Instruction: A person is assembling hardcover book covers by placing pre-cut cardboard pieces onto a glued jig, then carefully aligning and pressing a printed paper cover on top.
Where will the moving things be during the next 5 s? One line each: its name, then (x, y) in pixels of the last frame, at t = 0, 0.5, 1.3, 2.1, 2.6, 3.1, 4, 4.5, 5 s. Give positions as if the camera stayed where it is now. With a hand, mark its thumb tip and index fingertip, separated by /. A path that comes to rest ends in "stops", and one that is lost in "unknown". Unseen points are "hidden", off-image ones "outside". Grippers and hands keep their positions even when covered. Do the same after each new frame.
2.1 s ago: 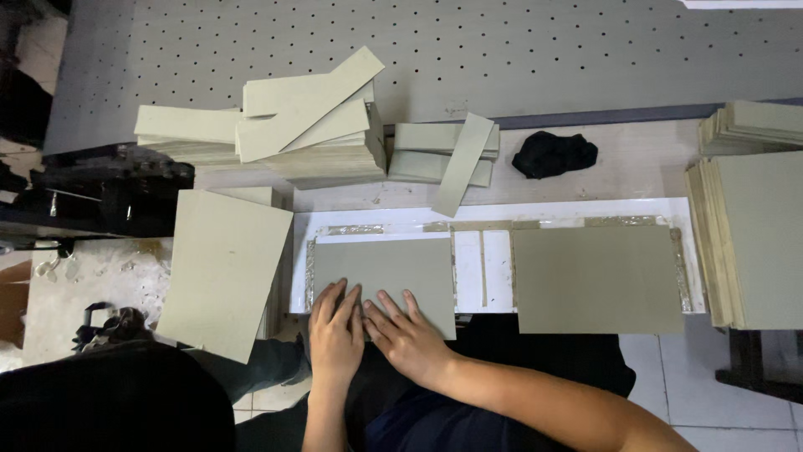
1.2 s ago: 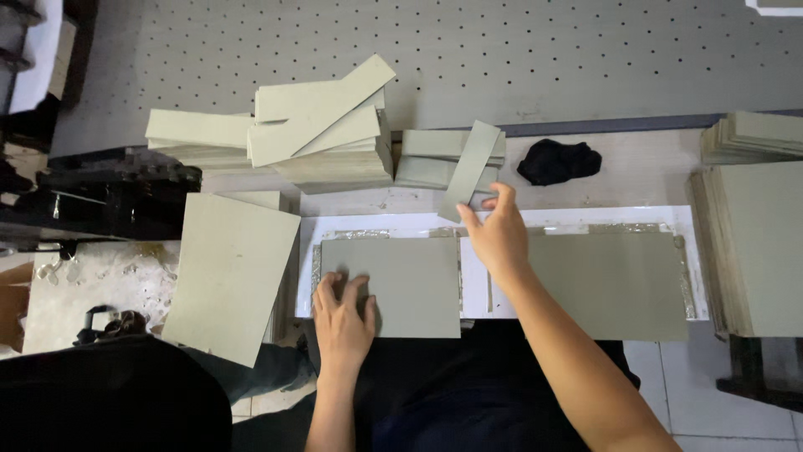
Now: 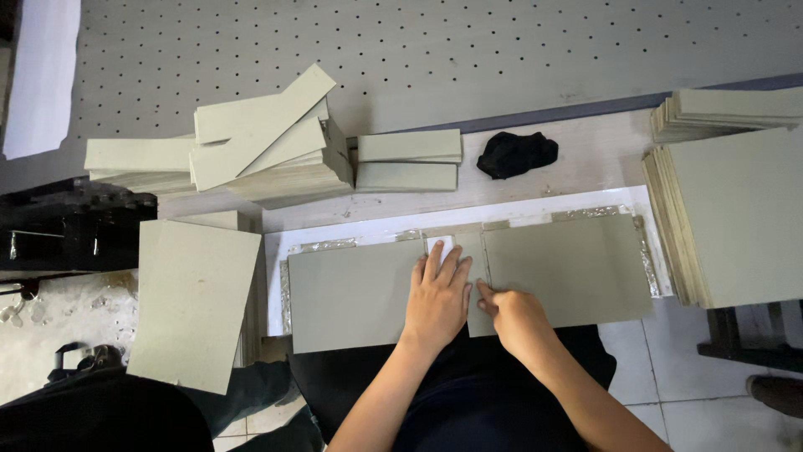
narrow grey cardboard strip: (406, 176) (406, 176) (441, 231) (444, 286) stops
left hand: (468, 287)/(469, 261) (475, 279)/(466, 262) (401, 294)/(391, 276) (446, 286)/(443, 261) (451, 288)/(447, 258) (410, 282)/(395, 251) (403, 288)/(388, 261) (426, 282)/(412, 253) (422, 281)/(412, 254)
right hand: (484, 304)/(479, 298) (473, 212)/(479, 194) (478, 271)/(480, 235) (455, 319)/(446, 301) (472, 280)/(467, 258) (519, 278)/(522, 247) (521, 295)/(522, 264) stops

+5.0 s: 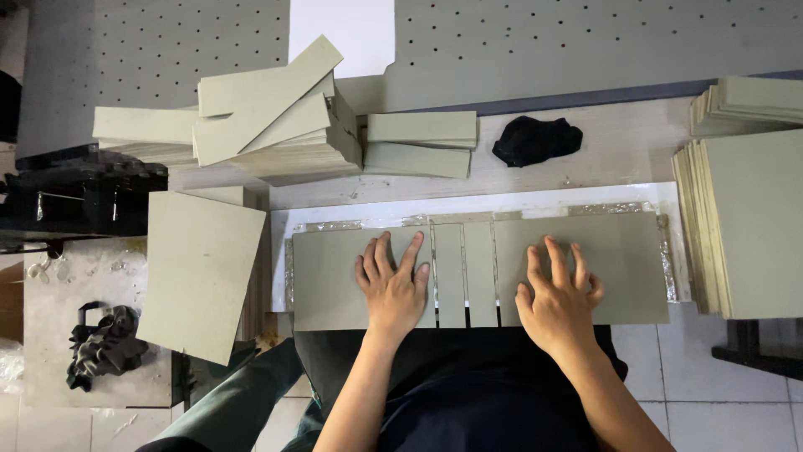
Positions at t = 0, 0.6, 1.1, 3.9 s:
red printed cover sheet with white back: (344, 31) (344, 31) (344, 31) (595, 285)
left hand: (427, 267)/(419, 238) (427, 266)/(421, 236) (415, 260)/(403, 240) (255, 248)/(251, 239)
right hand: (524, 289)/(531, 256) (522, 287)/(530, 257) (519, 227)/(524, 200) outside

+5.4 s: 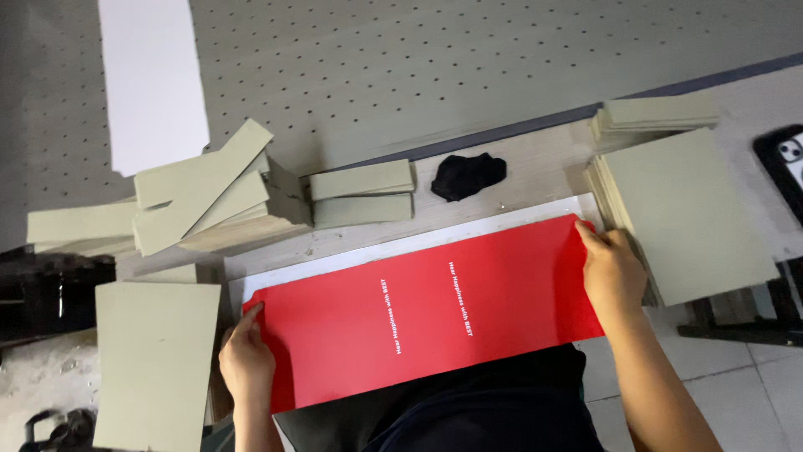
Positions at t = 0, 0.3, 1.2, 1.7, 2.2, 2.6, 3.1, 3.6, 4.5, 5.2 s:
red printed cover sheet with white back: (427, 310) (434, 309) (442, 303) (424, 307) stops
left hand: (249, 331)/(259, 306) (254, 346)/(261, 304) (247, 335)/(259, 302) (270, 325)/(267, 300) (337, 292)/(295, 267) (331, 293)/(278, 272) (417, 282)/(404, 248) (331, 328)/(297, 300) (423, 321)/(410, 286) (341, 337)/(301, 307)
right hand: (596, 255)/(579, 226) (601, 249)/(585, 225) (614, 233)/(599, 220) (571, 214)/(569, 249) (514, 256)/(532, 217) (535, 247)/(572, 216) (418, 345)/(428, 284) (544, 275)/(579, 239) (452, 330)/(462, 274) (537, 281)/(564, 242)

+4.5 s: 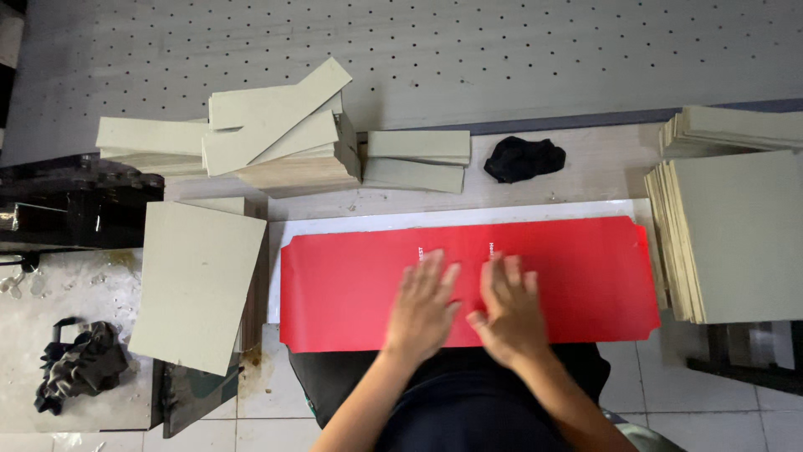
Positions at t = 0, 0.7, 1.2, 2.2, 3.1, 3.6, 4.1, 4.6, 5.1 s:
large grey cardboard panel: hidden hidden hidden hidden (352, 132) (628, 26) stops
large grey cardboard panel: hidden hidden hidden hidden (725, 84) outside stops
narrow grey cardboard strip: hidden hidden hidden hidden (562, 101) outside stops
narrow grey cardboard strip: hidden hidden hidden hidden (509, 109) outside stops
red printed cover sheet with white back: (464, 285) (464, 285) (464, 285) (461, 284) (529, 105) (683, 8) stops
large grey cardboard panel: (745, 236) (745, 236) (745, 236) (745, 236) (745, 236) (745, 236) (754, 243) (588, 264) (568, 286)
left hand: (454, 297)/(448, 259) (370, 297)/(337, 261) (386, 316)/(357, 274) (294, 338)/(295, 321) (200, 88)/(202, 45) (260, 130)/(155, 24) (387, 312)/(392, 285) (388, 302)/(395, 288) (391, 304)/(395, 291)
right hand: (478, 312)/(500, 259) (574, 279)/(611, 245) (505, 293)/(538, 248) (635, 315)/(619, 320) outside (707, 190)/(757, 162) (702, 248)/(712, 210) (561, 299)/(556, 299) (542, 325)/(531, 324)

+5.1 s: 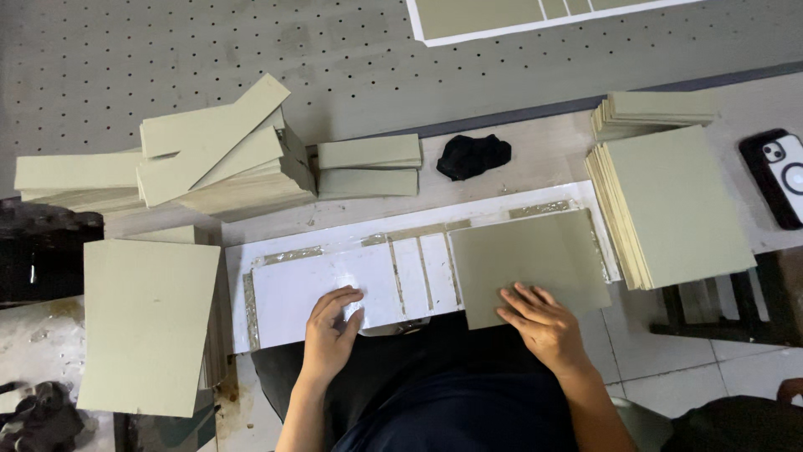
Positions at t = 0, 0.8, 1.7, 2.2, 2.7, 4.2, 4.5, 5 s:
large grey cardboard panel: (678, 206) (679, 206) (327, 317) (328, 310) stops
narrow grey cardboard strip: (368, 182) (368, 182) (368, 182) (368, 182) (368, 182) (455, 293) (443, 284) (440, 281)
left hand: (360, 311)/(363, 297) (364, 316)/(370, 300) (267, 368)/(237, 352) (272, 349)/(264, 341) (317, 325)/(312, 308) (402, 316)/(405, 302) (436, 290)/(441, 271) (437, 284)/(436, 256)
right hand: (509, 310)/(499, 310) (597, 235)/(625, 207) (347, 368)/(322, 365) (344, 357)/(328, 345) (342, 349)/(329, 335) (469, 313)/(466, 292) (454, 299)/(455, 289) (452, 300)/(452, 299)

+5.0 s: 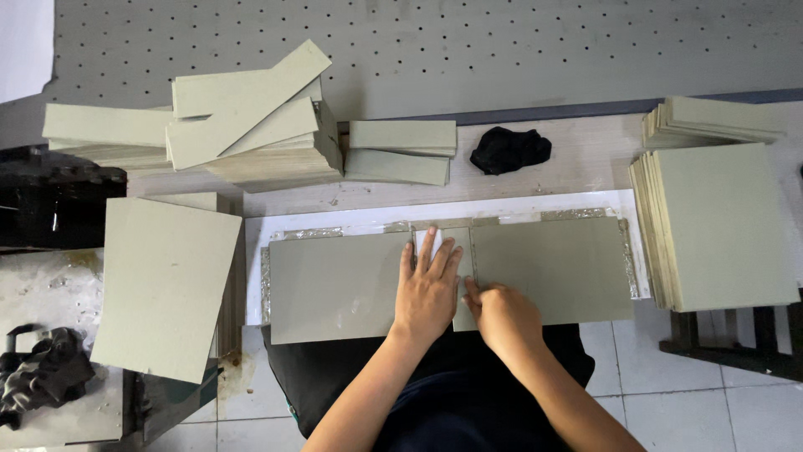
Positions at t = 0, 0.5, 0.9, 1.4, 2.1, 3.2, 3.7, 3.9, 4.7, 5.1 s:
narrow grey cardboard strip: (397, 167) (396, 167) (396, 173) (437, 286) (432, 281) stops
left hand: (456, 281)/(458, 252) (458, 283)/(450, 253) (402, 305)/(395, 274) (423, 293)/(428, 270) (432, 284)/(438, 257) (401, 289)/(386, 253) (402, 290)/(384, 257) (416, 310)/(379, 256) (410, 343)/(388, 271) (413, 341)/(384, 268)
right hand: (471, 299)/(470, 298) (421, 192)/(412, 172) (438, 185)/(423, 181) (447, 310)/(444, 289) (443, 304)/(441, 302) (510, 275)/(514, 247) (501, 290)/(507, 264) stops

